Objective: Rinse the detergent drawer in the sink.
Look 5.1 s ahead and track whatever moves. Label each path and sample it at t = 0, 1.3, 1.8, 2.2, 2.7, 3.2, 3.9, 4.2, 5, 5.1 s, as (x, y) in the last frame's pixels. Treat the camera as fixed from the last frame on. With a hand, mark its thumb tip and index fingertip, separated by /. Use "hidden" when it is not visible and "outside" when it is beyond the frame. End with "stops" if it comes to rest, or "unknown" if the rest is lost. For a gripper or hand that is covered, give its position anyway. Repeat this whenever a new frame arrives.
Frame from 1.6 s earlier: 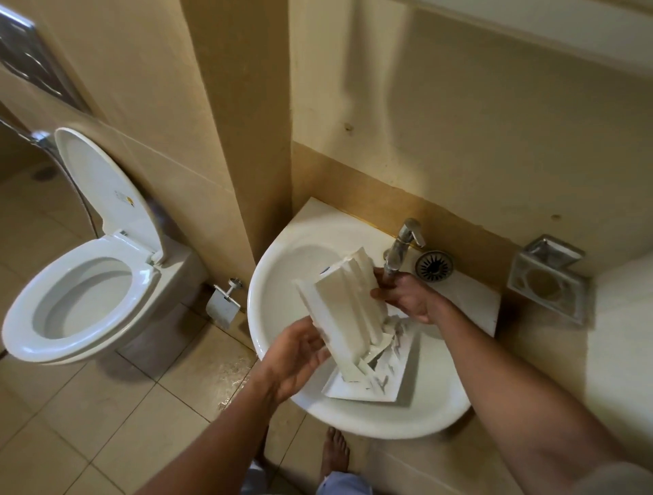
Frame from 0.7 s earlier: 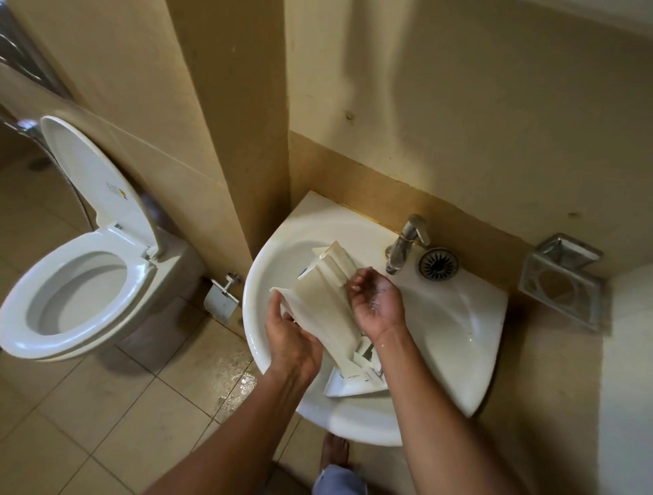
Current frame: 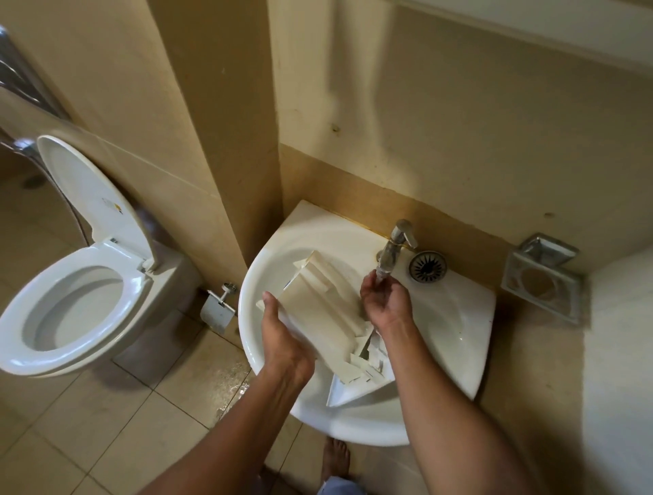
white plastic detergent drawer with blue insert: (326, 325) (366, 323) (380, 337) (363, 345) (367, 325) (374, 324) (364, 324) (340, 329) (361, 312) (365, 305)
left hand: (271, 292)/(305, 295) (312, 328)/(326, 331) (314, 315)/(335, 311) (324, 289)/(339, 308) (355, 275)/(347, 291) (340, 278)/(338, 294) (354, 291)/(339, 296) (317, 294)/(317, 295) (335, 300)/(336, 294) (340, 296)/(339, 289)
right hand: (375, 278)/(375, 274) (423, 354)/(418, 367) (416, 391)/(416, 374) (438, 349)/(398, 372) (398, 355)/(382, 360) (385, 367)/(385, 369) (390, 363)/(393, 370) (389, 367)/(381, 359) (389, 281)/(408, 288) (393, 275)/(407, 284)

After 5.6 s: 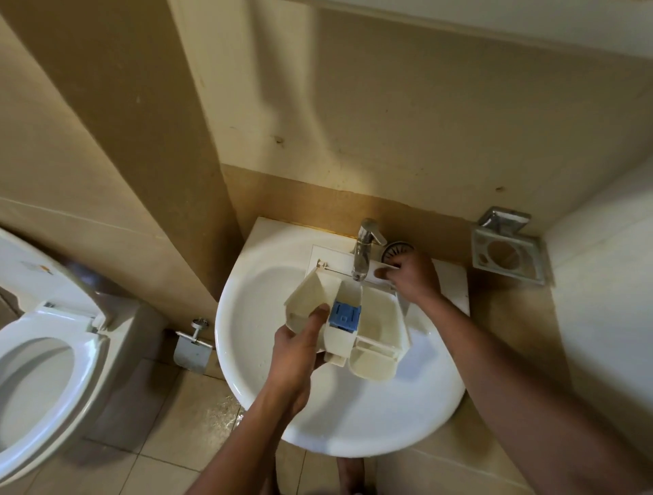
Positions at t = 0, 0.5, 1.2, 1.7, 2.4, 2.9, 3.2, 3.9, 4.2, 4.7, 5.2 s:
white plastic detergent drawer with blue insert: (349, 312) (310, 343) (301, 349) (369, 308) (344, 316) (318, 360) (305, 349) (309, 323) (314, 316) (313, 315) (327, 325)
left hand: (323, 311)/(318, 301) (274, 342)/(273, 337) (275, 325)/(284, 343) (332, 283)/(351, 310) (316, 336)/(325, 331) (274, 319)/(279, 339) (285, 324)/(298, 330) (289, 324)/(281, 314) (299, 321)/(288, 314) (296, 320)/(291, 310) (298, 298)/(293, 284)
right hand: (373, 274)/(383, 277) (369, 319)/(386, 332) (365, 351)/(372, 356) (397, 339)/(395, 328) (371, 382)/(381, 318) (374, 389)/(353, 335) (351, 331)/(321, 300) (353, 310)/(348, 308) (344, 291)/(342, 292) (348, 288)/(350, 281) (320, 262)/(318, 264)

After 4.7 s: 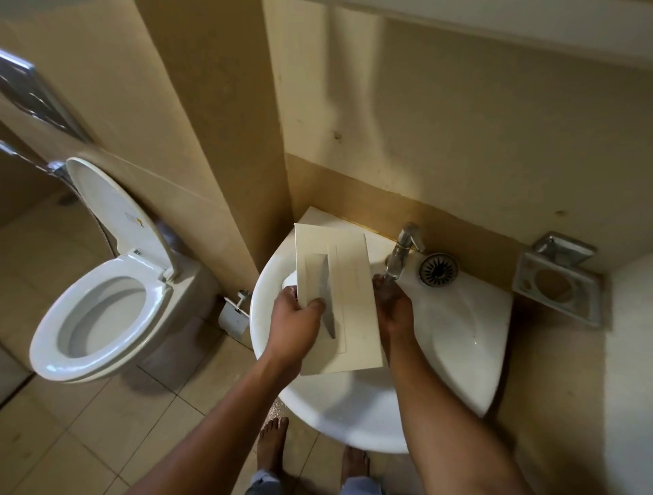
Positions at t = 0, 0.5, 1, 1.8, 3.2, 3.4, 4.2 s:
white plastic detergent drawer with blue insert: (336, 300) (346, 313) (345, 305) (330, 310) (333, 304) (321, 293) (325, 301)
left hand: (318, 300)/(317, 291) (325, 280)/(324, 268) (310, 266)/(322, 265) (289, 275)/(304, 276) (288, 266)/(311, 272) (275, 256)/(300, 266) (280, 266)/(299, 271)
right hand: (375, 285)/(381, 280) (350, 252)/(347, 253) (395, 298)/(387, 297) (378, 289)/(376, 286) (395, 285)/(386, 282) (387, 268)/(386, 279) (382, 291)/(391, 291)

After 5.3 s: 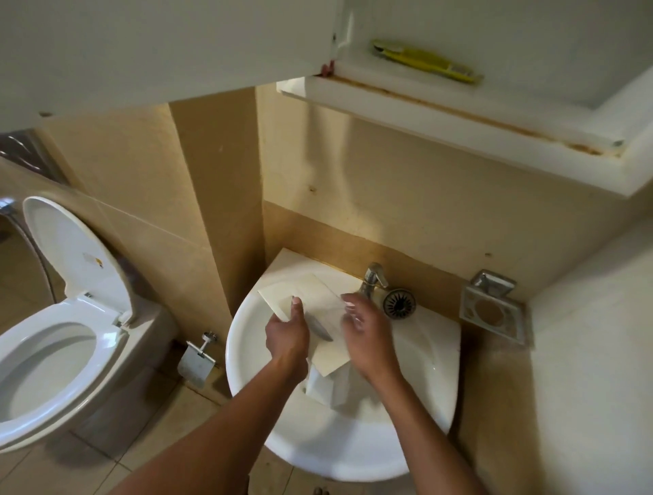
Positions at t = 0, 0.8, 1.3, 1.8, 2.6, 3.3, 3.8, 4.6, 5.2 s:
white plastic detergent drawer with blue insert: (320, 335) (313, 330) (331, 335) (326, 349) (353, 326) (352, 353) (338, 375) (330, 368) (337, 363)
left hand: (295, 299)/(295, 309) (285, 314)/(287, 304) (299, 310)/(304, 307) (336, 301)/(339, 302) (338, 298)/(343, 312) (294, 282)/(308, 334) (320, 359)/(320, 343) (294, 347)/(289, 366) (290, 383)/(306, 360)

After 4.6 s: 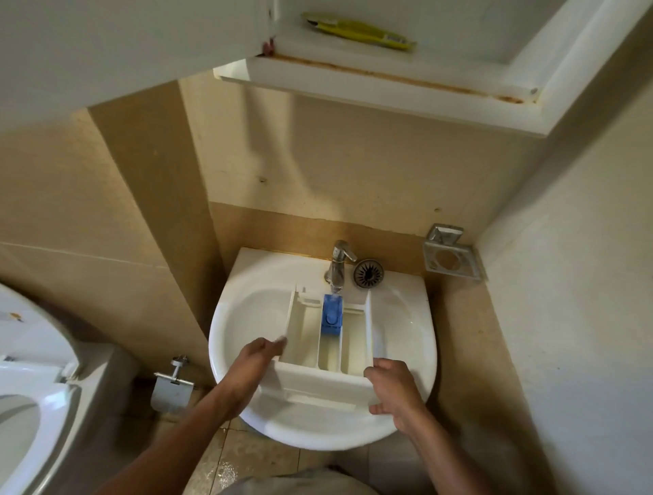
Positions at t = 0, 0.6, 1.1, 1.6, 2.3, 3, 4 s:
white plastic detergent drawer with blue insert: (325, 349) (330, 342) (329, 343) (330, 342) (328, 343) (322, 339) (338, 342)
left hand: (286, 340)/(285, 359) (291, 375)/(298, 350) (291, 374)/(297, 346) (289, 373)/(298, 348) (286, 374)/(297, 347) (265, 377)/(283, 344) (301, 362)/(301, 319)
right hand: (369, 378)/(367, 376) (374, 385)/(356, 372) (373, 380)/(357, 369) (372, 381)/(359, 373) (372, 381)/(357, 374) (365, 391)/(347, 373) (367, 357)/(365, 336)

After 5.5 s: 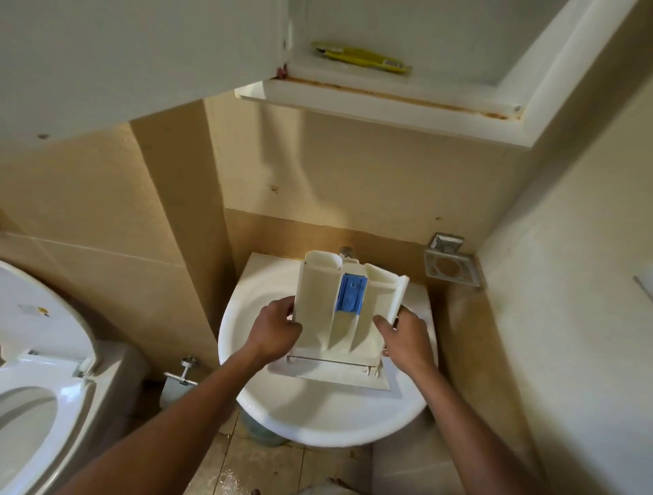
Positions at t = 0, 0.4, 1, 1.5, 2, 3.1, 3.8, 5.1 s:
white plastic detergent drawer with blue insert: (343, 319) (322, 323) (334, 347) (332, 355) (332, 350) (333, 350) (333, 351) (341, 351)
left hand: (297, 325)/(308, 308) (283, 315)/(283, 329) (296, 338)/(296, 338) (284, 352)/(290, 351) (289, 348)/(289, 337) (291, 347)/(293, 337) (290, 347)/(291, 335) (292, 330)/(294, 338)
right hand: (375, 318)/(378, 318) (355, 290)/(374, 311) (370, 334)/(373, 342) (368, 341)/(373, 344) (372, 340)/(375, 342) (374, 343)/(375, 343) (375, 343)/(374, 345) (385, 323)/(389, 335)

